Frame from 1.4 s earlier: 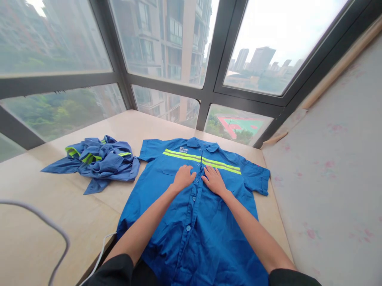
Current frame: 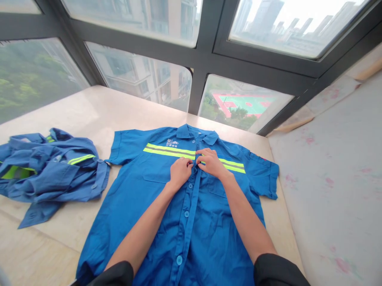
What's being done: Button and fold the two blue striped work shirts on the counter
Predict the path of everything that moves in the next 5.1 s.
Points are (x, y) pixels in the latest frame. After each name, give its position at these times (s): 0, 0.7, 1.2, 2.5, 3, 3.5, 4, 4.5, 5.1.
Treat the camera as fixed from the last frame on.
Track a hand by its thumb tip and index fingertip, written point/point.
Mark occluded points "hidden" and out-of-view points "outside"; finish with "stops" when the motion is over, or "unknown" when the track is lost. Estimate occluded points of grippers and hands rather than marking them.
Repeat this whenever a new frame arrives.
right hand: (200, 163)/(198, 165) (195, 161)/(192, 162) stops

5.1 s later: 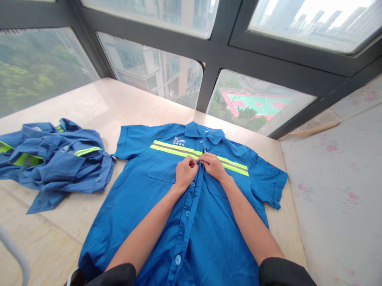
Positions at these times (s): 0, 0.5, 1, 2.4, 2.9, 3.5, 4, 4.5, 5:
bright blue striped work shirt: (191, 198) (191, 198) (191, 198) (192, 193) (193, 194) (192, 193) (195, 188) stops
left hand: (195, 165)/(195, 166) (195, 162)/(195, 162) (195, 163)/(196, 159) (194, 165)/(201, 158) (200, 167)/(201, 154) (198, 147)/(199, 145) (199, 143)/(202, 141) (199, 141)/(200, 137) (199, 141)/(202, 139)
right hand: (201, 160)/(196, 161) (201, 165)/(199, 164) (200, 165)/(197, 163) (206, 157)/(204, 146) (207, 153)/(205, 151) (210, 143)/(204, 135) (207, 139)/(203, 139) (205, 141)/(200, 142) (205, 141)/(200, 142)

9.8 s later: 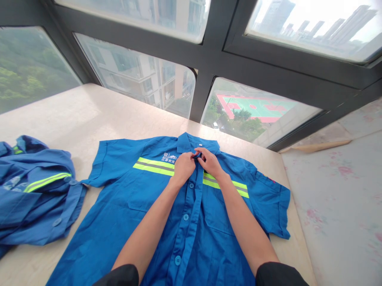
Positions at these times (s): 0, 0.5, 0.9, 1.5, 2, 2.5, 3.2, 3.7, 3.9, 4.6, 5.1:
left hand: (192, 158)/(195, 157) (191, 159)/(195, 158) (191, 159)/(194, 158) (191, 159)/(194, 160) (194, 160)/(195, 159) (195, 160)/(195, 159) (197, 160)/(196, 160) (196, 161)/(195, 158) (192, 158)/(194, 155) (189, 153)/(192, 154) (198, 170)/(198, 157)
right hand: (200, 159)/(194, 150) (200, 160)/(193, 151) (199, 158)/(194, 151) (200, 158)/(194, 158) (198, 157)/(196, 157) (198, 158)/(195, 159) (200, 157)/(197, 159) (199, 157)/(197, 157) (198, 156)/(196, 150) (196, 163)/(190, 149) (196, 160)/(191, 149)

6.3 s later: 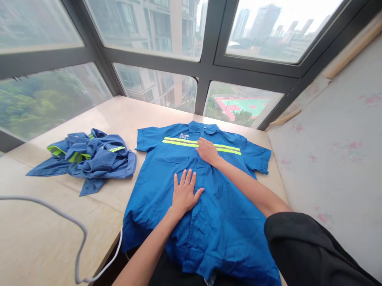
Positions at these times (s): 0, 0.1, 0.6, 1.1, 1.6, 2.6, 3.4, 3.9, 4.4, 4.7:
bright blue striped work shirt: (197, 189) (197, 189) (197, 189) (197, 189) (197, 189) (194, 182) (195, 170) (200, 167) (196, 172) (193, 175)
left hand: (202, 189)/(196, 173) (202, 186)/(196, 171) (199, 187)/(195, 172) (196, 183)/(189, 171) (206, 172)/(204, 161) (205, 172)/(203, 161) (240, 153)/(238, 146) (242, 154)/(241, 151) (234, 135)/(233, 139) (226, 144)/(221, 140)
right hand: (197, 148)/(197, 141) (197, 156)/(199, 147) (207, 165)/(208, 154) (203, 176)/(205, 163) (232, 172)/(227, 166) (262, 161)/(265, 164) (265, 162)/(264, 159) (236, 157)/(239, 142) (238, 173)/(244, 160) (249, 174)/(246, 169)

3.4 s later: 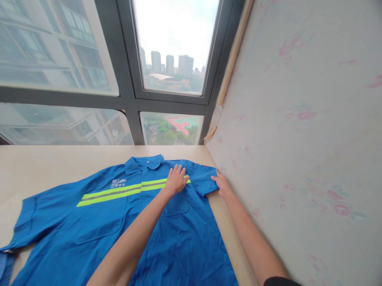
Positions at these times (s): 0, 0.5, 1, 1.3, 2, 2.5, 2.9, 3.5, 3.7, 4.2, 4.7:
bright blue striped work shirt: (136, 226) (139, 223) (138, 230) (137, 234) (139, 228) stops
left hand: (187, 177)/(185, 169) (190, 177)/(190, 173) (177, 161)/(178, 165) (173, 171)/(167, 169) (194, 173)/(192, 165) (194, 171)/(189, 162) (193, 171)/(190, 162) (193, 169)/(189, 162) (192, 167)/(187, 162) (188, 160)/(183, 162) (183, 162)/(181, 162)
right hand: (210, 177)/(209, 174) (182, 185)/(181, 168) (190, 201)/(192, 184) (200, 197)/(196, 192) (191, 204)/(187, 194) (183, 213)/(188, 194) stops

